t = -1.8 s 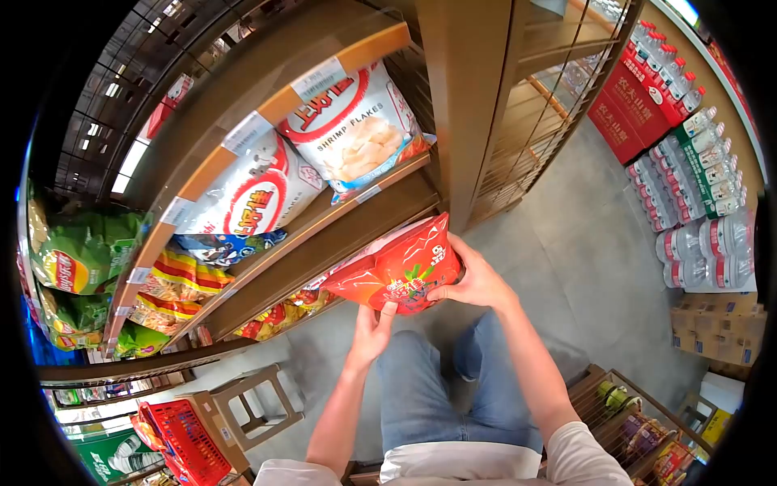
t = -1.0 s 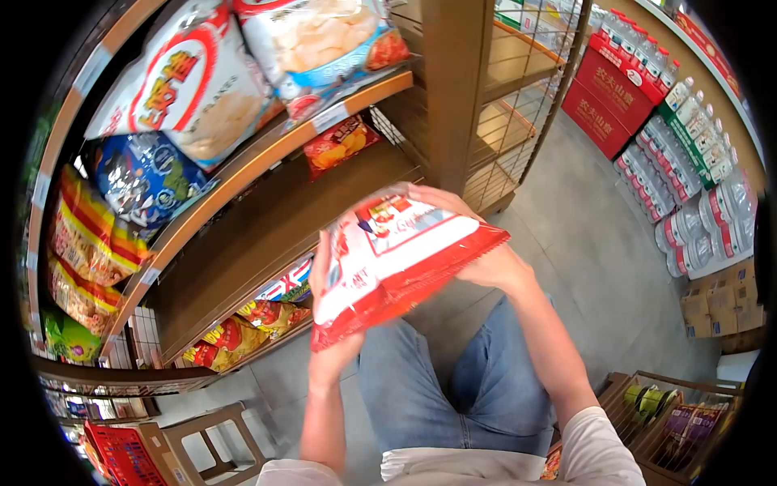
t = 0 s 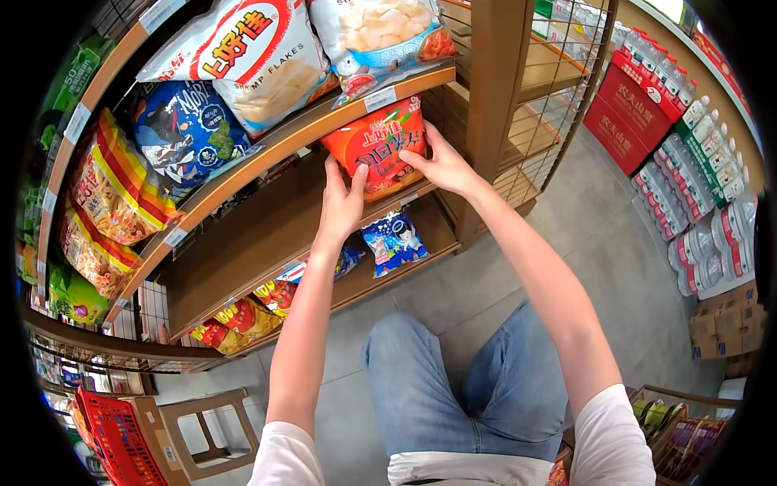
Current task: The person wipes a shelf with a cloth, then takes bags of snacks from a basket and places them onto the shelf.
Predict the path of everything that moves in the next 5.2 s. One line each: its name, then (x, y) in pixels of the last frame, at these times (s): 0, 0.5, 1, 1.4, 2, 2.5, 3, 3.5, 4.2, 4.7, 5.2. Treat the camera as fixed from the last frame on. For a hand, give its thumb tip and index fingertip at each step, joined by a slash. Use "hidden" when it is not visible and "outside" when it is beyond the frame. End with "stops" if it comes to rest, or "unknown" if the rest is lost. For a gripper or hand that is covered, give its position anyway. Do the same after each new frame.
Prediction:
red bag of potato chips: (379, 151) (388, 146) (395, 161) stops
left hand: (364, 165)/(346, 149) (370, 157)/(348, 146) (381, 206)/(387, 203) (430, 195)/(406, 183) (372, 10)/(379, 45) unknown
right hand: (399, 154)/(411, 118) (416, 150)/(435, 122) (452, 201)/(452, 192) (468, 197)/(475, 192) (552, 50)/(546, 61) unknown

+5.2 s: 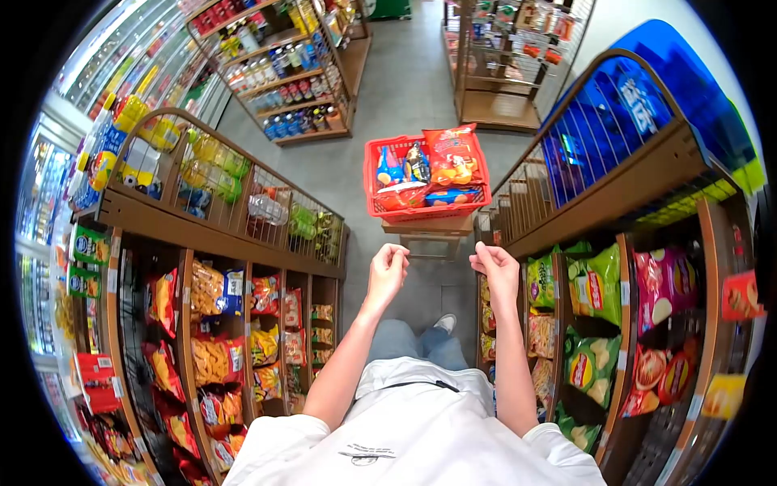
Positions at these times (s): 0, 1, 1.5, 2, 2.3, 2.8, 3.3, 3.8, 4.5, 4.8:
red bag of potato chips: (454, 156) (454, 156) (452, 158) (453, 156) (447, 143) (452, 140) (465, 174) (494, 253) (478, 434) (472, 458)
left hand: (401, 250)/(407, 254) (408, 187)/(413, 187) (426, 152)/(423, 160) (440, 153)/(433, 161) (440, 148)/(429, 147) (438, 136)/(433, 136) (444, 163)/(452, 164) (473, 241)/(482, 238) (456, 433)/(483, 420) (456, 458)/(481, 452)
right hand: (479, 246)/(476, 249) (471, 180)/(471, 187) (467, 158)/(486, 158) (459, 160)/(471, 155) (459, 149)/(473, 146) (461, 138)/(482, 141) (466, 172)/(487, 177) (489, 270)/(516, 276) (454, 467)/(476, 464) (442, 479)/(463, 481)

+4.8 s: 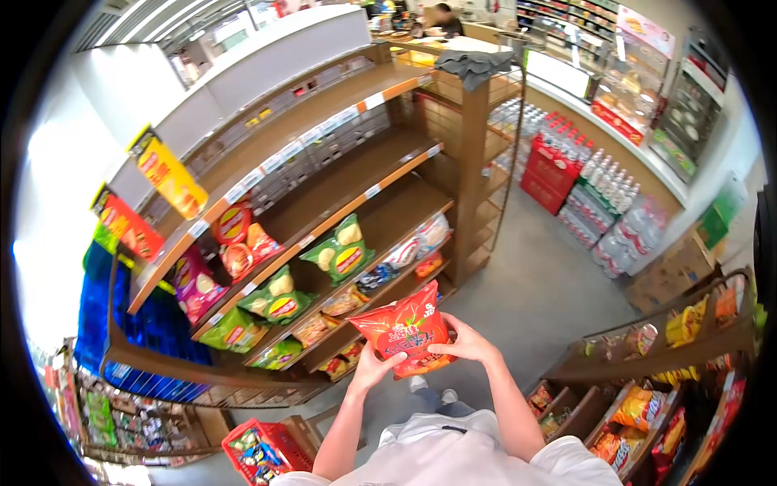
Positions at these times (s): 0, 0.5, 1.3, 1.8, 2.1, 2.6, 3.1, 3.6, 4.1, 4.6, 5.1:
red bag of potato chips: (407, 332) (441, 305) (405, 311) (422, 296) (434, 292) (429, 296) (411, 306) (389, 289) (388, 277) stops
left hand: (404, 355)/(392, 334) (437, 328)/(430, 307) (409, 336)/(395, 325) (423, 316)/(415, 309) (432, 308)/(424, 299) (427, 313)/(419, 303) (402, 319)/(399, 312) (388, 299)/(378, 292) (381, 281)/(369, 280) (388, 286)/(375, 285) (392, 300)/(389, 298)
right hand: (429, 351)/(434, 316) (458, 333)/(472, 302) (429, 327)/(432, 298) (437, 310)/(441, 290) (443, 308)/(446, 292) (436, 302)/(436, 286) (423, 302)/(416, 289) (399, 291)/(397, 275) (392, 282)/(395, 267) (398, 283)/(398, 272) (417, 288)/(417, 282)

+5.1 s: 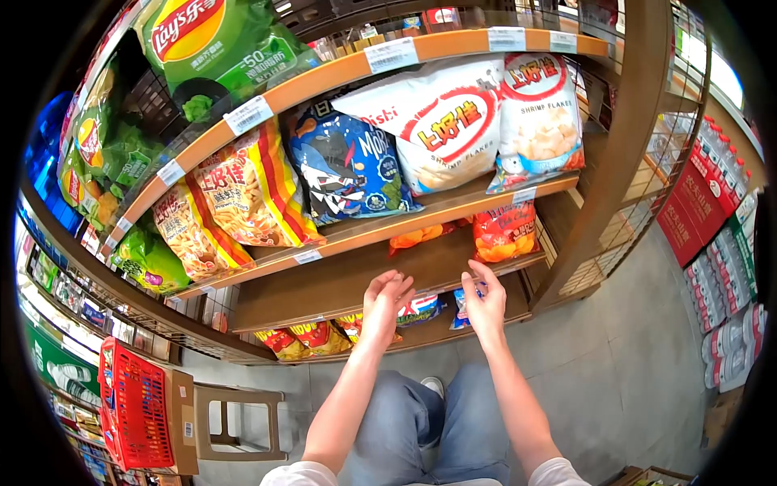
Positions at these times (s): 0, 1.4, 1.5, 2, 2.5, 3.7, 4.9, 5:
red bag of potato chips: hidden hidden hidden hidden (122, 434) (122, 434) (93, 425) (87, 423)
left hand: (397, 276)/(397, 271) (172, 31)/(224, 37) (132, 5)/(177, 11) unknown

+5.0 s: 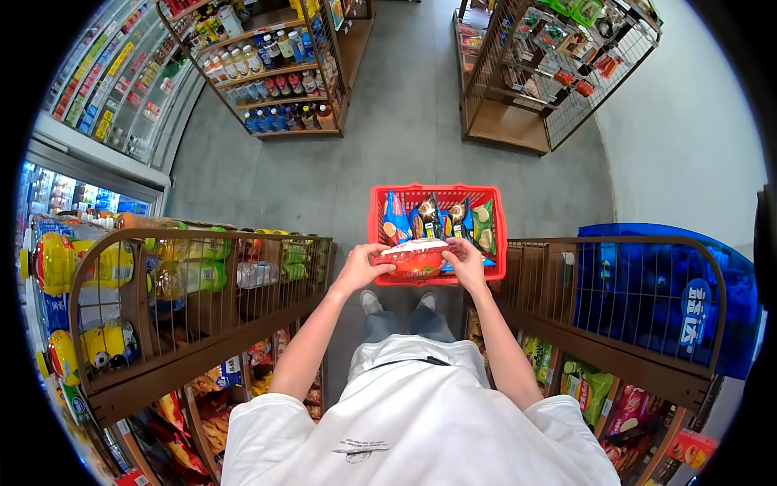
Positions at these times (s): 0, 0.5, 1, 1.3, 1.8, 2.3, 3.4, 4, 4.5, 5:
red bag of potato chips: (414, 259) (420, 224) (427, 210) (427, 208) (456, 195) (493, 204) (521, 452) outside outside outside
left hand: (392, 269)/(387, 250) (386, 197)/(385, 191) (393, 205)/(401, 199) (393, 202)/(402, 199) (416, 189)/(424, 195) (459, 194)/(462, 195) (497, 452)/(513, 430) outside outside outside
right hand: (443, 254)/(444, 243) (451, 244)/(463, 202) (445, 220)/(446, 207) (446, 216)/(444, 205) (475, 211)/(472, 196) (527, 223)/(522, 195) (507, 473)/(530, 452) outside outside outside

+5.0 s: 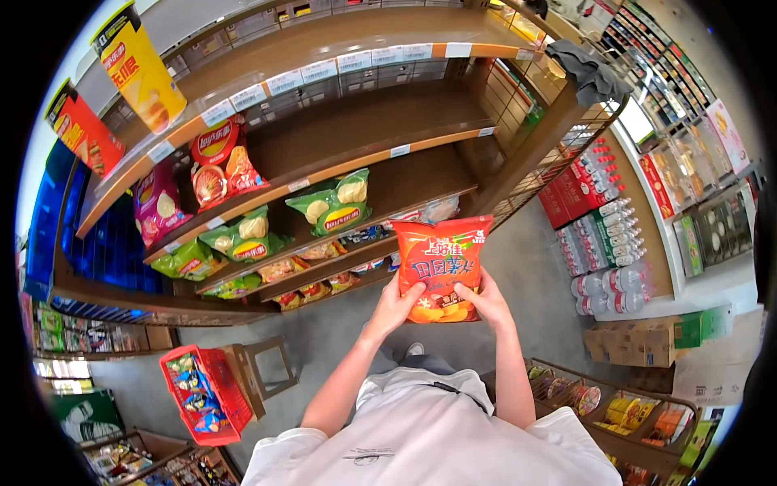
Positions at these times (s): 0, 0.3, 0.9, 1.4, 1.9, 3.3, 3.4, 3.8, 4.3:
red bag of potato chips: (441, 269) (463, 299) (459, 277) (425, 265) (407, 271) (381, 244) (383, 244) stops
left hand: (423, 284)/(419, 268) (445, 322)/(436, 298) (444, 304)/(438, 289) (405, 284)/(403, 259) (398, 280)/(392, 261) (370, 243)/(362, 236) (372, 243)/(364, 236) (373, 252)/(361, 248) (376, 256)/(378, 255)
right hand: (455, 289)/(462, 262) (473, 322)/(474, 289) (475, 301)/(478, 270) (438, 275)/(438, 250) (421, 270)/(419, 255) (387, 249)/(398, 233) (389, 250)/(399, 234) (403, 253)/(406, 243) (407, 250)/(407, 246)

